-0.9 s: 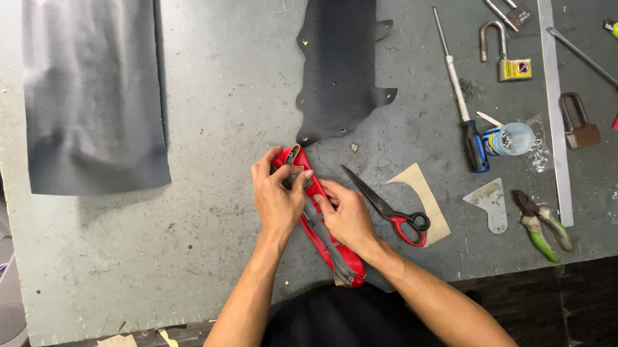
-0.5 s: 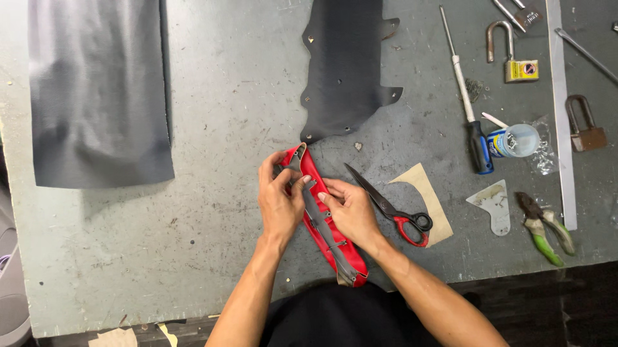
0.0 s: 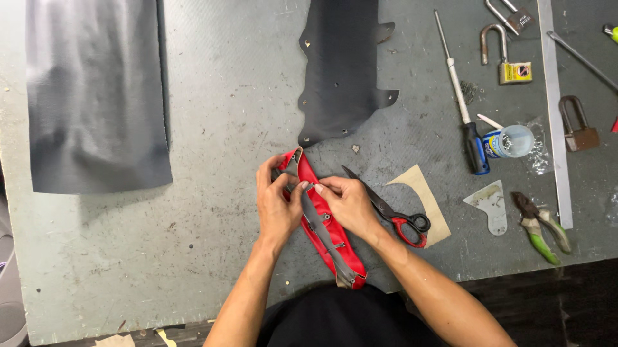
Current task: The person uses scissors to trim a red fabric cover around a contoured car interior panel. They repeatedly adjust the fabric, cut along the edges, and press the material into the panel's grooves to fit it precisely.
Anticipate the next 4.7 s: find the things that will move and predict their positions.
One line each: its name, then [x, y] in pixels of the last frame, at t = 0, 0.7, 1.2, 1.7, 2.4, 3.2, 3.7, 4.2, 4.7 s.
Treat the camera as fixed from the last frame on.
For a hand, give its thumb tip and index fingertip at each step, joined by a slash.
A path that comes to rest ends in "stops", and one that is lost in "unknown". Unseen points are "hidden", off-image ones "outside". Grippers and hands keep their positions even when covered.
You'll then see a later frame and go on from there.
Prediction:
red fabric-covered car trim panel: [318, 218] [321, 217] [317, 188] [327, 185] [287, 156] [295, 166] [311, 154] [243, 182] [280, 181]
left hand: [305, 184]/[297, 184] [307, 180]/[297, 180] [299, 173]/[277, 157] [310, 163]/[335, 168] [279, 147]/[295, 125] [256, 163]/[283, 165] [335, 196]/[306, 155] [283, 195]/[268, 159] [326, 211]/[322, 174]
right hand: [317, 186]/[314, 182] [316, 187]/[317, 181] [322, 167]/[322, 149] [338, 172]/[340, 149] [340, 209]/[331, 191] [334, 222]/[337, 192] [343, 216]/[355, 186] [363, 227]/[389, 187] [379, 219]/[379, 190]

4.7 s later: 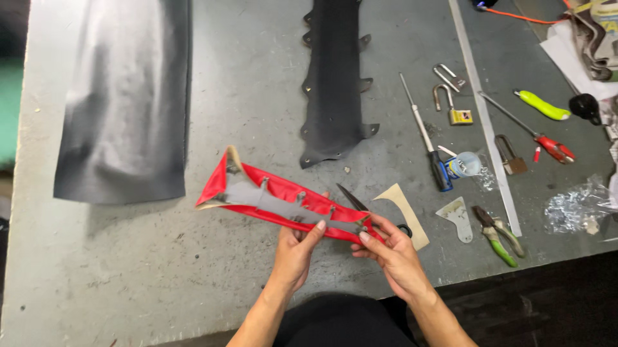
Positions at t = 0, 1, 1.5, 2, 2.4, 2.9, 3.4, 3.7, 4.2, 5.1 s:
red fabric-covered car trim panel: [283, 204] [309, 217] [314, 225] [291, 235] [314, 243] [301, 252] [288, 255] [308, 240] [306, 233] [306, 213]
left hand: [324, 224]/[319, 197] [236, 221]/[251, 205] [252, 232]/[266, 216] [253, 197]/[255, 194] [295, 233]/[296, 211] [299, 256]/[296, 248] [283, 242]/[280, 249] [283, 198]/[284, 204] [289, 202]/[289, 197] [297, 157]/[292, 156]
right hand: [366, 235]/[363, 214] [389, 221]/[383, 205] [381, 223]/[372, 215] [348, 253]/[350, 261] [315, 222]/[310, 200] [310, 261]/[319, 247] [296, 271]/[312, 252] [298, 218]/[305, 211] [297, 207]/[297, 200] [302, 171]/[307, 165]

